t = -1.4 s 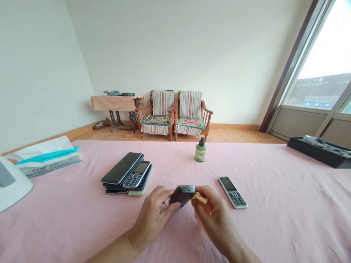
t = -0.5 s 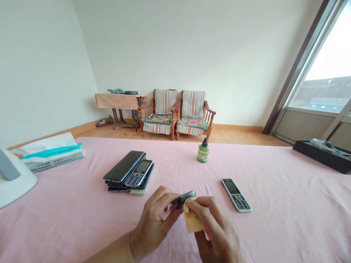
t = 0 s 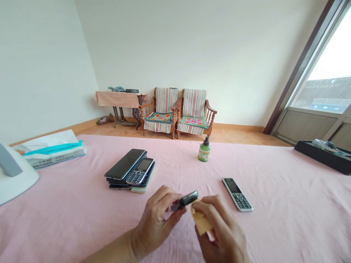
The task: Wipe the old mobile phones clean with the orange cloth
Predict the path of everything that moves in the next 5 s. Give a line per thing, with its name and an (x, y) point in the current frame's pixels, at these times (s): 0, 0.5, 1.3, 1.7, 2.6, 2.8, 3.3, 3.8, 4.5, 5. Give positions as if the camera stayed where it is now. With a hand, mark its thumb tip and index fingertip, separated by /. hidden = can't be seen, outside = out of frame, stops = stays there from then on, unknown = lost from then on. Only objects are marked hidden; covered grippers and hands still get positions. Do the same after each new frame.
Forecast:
orange cloth: (201, 219) (200, 218) (199, 221) (204, 216) (200, 210) (196, 214) (196, 214) (206, 205) (202, 206) (196, 215)
left hand: (186, 207)/(187, 204) (186, 208)/(187, 204) (185, 208)/(187, 204) (186, 211)/(188, 203) (181, 206)/(186, 196) (181, 206)/(187, 196) (182, 207)/(187, 195) (181, 206)/(183, 198) (184, 209)/(185, 205) (183, 207)/(184, 204)
right hand: (206, 224)/(192, 210) (206, 225)/(191, 209) (205, 225)/(190, 211) (207, 219)/(195, 207) (206, 216)/(193, 201) (202, 217)/(189, 202) (200, 214)/(188, 203) (208, 209)/(197, 196) (205, 210)/(192, 197) (201, 215)/(188, 204)

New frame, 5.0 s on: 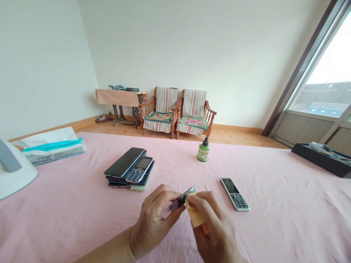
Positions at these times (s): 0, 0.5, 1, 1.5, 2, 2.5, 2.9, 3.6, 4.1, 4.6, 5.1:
black mobile phone: (184, 197) (183, 198) (182, 198) (182, 203) (185, 207) (186, 210) (185, 212) (188, 212) (191, 213) (188, 204) (189, 202)
orange cloth: (195, 213) (193, 214) (203, 196) (201, 212) (199, 195) (201, 201) (203, 201) (204, 218) (208, 220) (209, 207) (192, 216)
left hand: (181, 206)/(182, 202) (182, 205)/(183, 202) (177, 189)/(176, 187) (181, 189)/(179, 189) (185, 194)/(184, 192) (186, 196)/(184, 195) (186, 197)/(185, 196) (189, 206)/(189, 188) (197, 231)/(198, 207) (177, 222)/(184, 222) (177, 222)/(181, 226)
right hand: (199, 213)/(187, 202) (197, 214)/(184, 202) (200, 197)/(195, 197) (194, 197)/(191, 200) (201, 196)/(192, 190) (202, 202)/(193, 199) (205, 205)/(197, 204) (195, 207)/(197, 210) (198, 203)/(200, 207) (201, 193)/(202, 198) (195, 217)/(185, 216)

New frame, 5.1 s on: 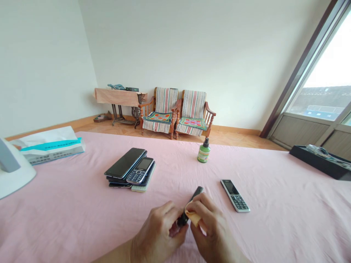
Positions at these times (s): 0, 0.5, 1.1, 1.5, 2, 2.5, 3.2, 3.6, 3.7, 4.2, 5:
black mobile phone: (190, 204) (189, 205) (191, 206) (192, 207) (191, 206) (187, 209) (190, 204) (192, 209) (192, 208) (192, 210) (185, 198)
orange cloth: (194, 217) (194, 218) (205, 203) (205, 208) (206, 196) (195, 217) (203, 204) (202, 206) (202, 205) (207, 221) (218, 196)
left hand: (179, 223)/(183, 228) (178, 223)/(183, 229) (179, 223)/(185, 227) (178, 223)/(185, 229) (180, 222)/(185, 227) (179, 222)/(183, 228) (181, 219)/(184, 225) (187, 226)/(198, 230) (185, 225)/(198, 228) (182, 211)/(194, 200) (185, 202)/(183, 202)
right hand: (197, 219)/(186, 218) (198, 219)/(188, 219) (207, 210)/(198, 208) (207, 210)/(200, 211) (208, 201)/(200, 200) (198, 219)/(188, 220) (201, 208)/(196, 209) (196, 208)/(195, 213) (196, 207)/(196, 212) (196, 208)/(198, 211) (211, 194)/(209, 199)

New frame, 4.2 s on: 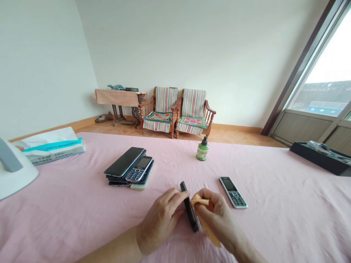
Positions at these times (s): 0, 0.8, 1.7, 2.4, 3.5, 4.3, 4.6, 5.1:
black mobile phone: (189, 207) (183, 195) (182, 196) (183, 196) stops
orange cloth: (203, 217) (214, 193) (205, 202) (207, 202) (207, 203) (201, 211) (211, 195) (207, 204)
left hand: (179, 208)/(192, 197) (182, 199)/(180, 199) (183, 202)/(183, 201) (182, 202)/(181, 203) (182, 204)/(182, 203) (183, 206)/(185, 203) (181, 205)/(181, 203) (182, 206)/(182, 207)
right hand: (193, 204)/(195, 207) (207, 191)/(206, 196) (203, 204)/(195, 198) (204, 207)/(195, 201) (205, 207)/(196, 201) (202, 210)/(191, 203) (208, 195)/(203, 195) (205, 204)/(197, 197)

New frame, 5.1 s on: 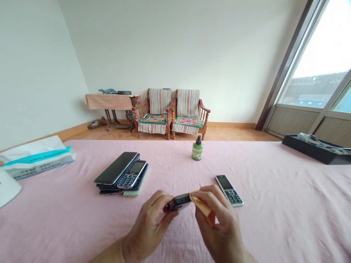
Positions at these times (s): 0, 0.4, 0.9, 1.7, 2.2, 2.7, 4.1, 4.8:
black mobile phone: (178, 202) (178, 204) (179, 204) (179, 206) (181, 212) (180, 212) (180, 207) (179, 209)
orange cloth: (201, 206) (194, 211) (197, 217) (204, 200) (194, 207) (190, 221) (187, 218) (189, 218)
left hand: (177, 211)/(176, 211) (178, 211)/(179, 212) (178, 210)/(179, 212) (179, 205)/(176, 208) (180, 211)/(178, 192) (181, 242)/(184, 198) (185, 234)/(187, 202) (183, 240)/(180, 185)
right hand: (200, 206)/(190, 200) (199, 215)/(186, 207) (202, 218)/(188, 212) (198, 199)/(196, 201) (192, 209)/(187, 211) (194, 227)/(186, 227) (189, 216)/(179, 226) (193, 219)/(182, 228)

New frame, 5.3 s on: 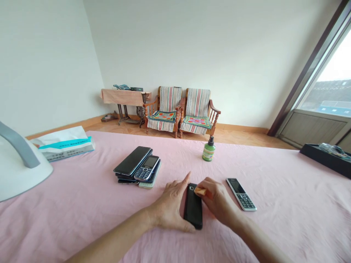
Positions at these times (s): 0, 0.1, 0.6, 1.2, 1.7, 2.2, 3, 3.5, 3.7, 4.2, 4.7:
black mobile phone: (194, 206) (194, 207) (193, 212) (193, 210) (193, 210) (195, 214) (196, 213) (197, 216) stops
orange cloth: (201, 191) (201, 190) (202, 200) (200, 194) (198, 195) (199, 196) (198, 193) (210, 191) (214, 190) (200, 205) (196, 202)
left hand: (195, 235)/(191, 172) (194, 236)/(190, 172) (191, 243)/(195, 191) (191, 234)/(194, 219) (195, 233)/(194, 219) (194, 235)/(195, 223) (196, 235)/(196, 223) (198, 241)/(196, 227) (199, 244)/(197, 226) (201, 242)/(198, 229) (199, 239)/(198, 228)
right hand: (202, 194)/(197, 199) (202, 193)/(198, 197) (203, 201)/(198, 206) (204, 200)/(197, 204) (203, 197)/(194, 202) (203, 197)/(196, 203) (205, 197)/(197, 201) (206, 191)/(205, 198) (209, 188)/(208, 193) (203, 207)/(193, 209) (202, 204)/(189, 205)

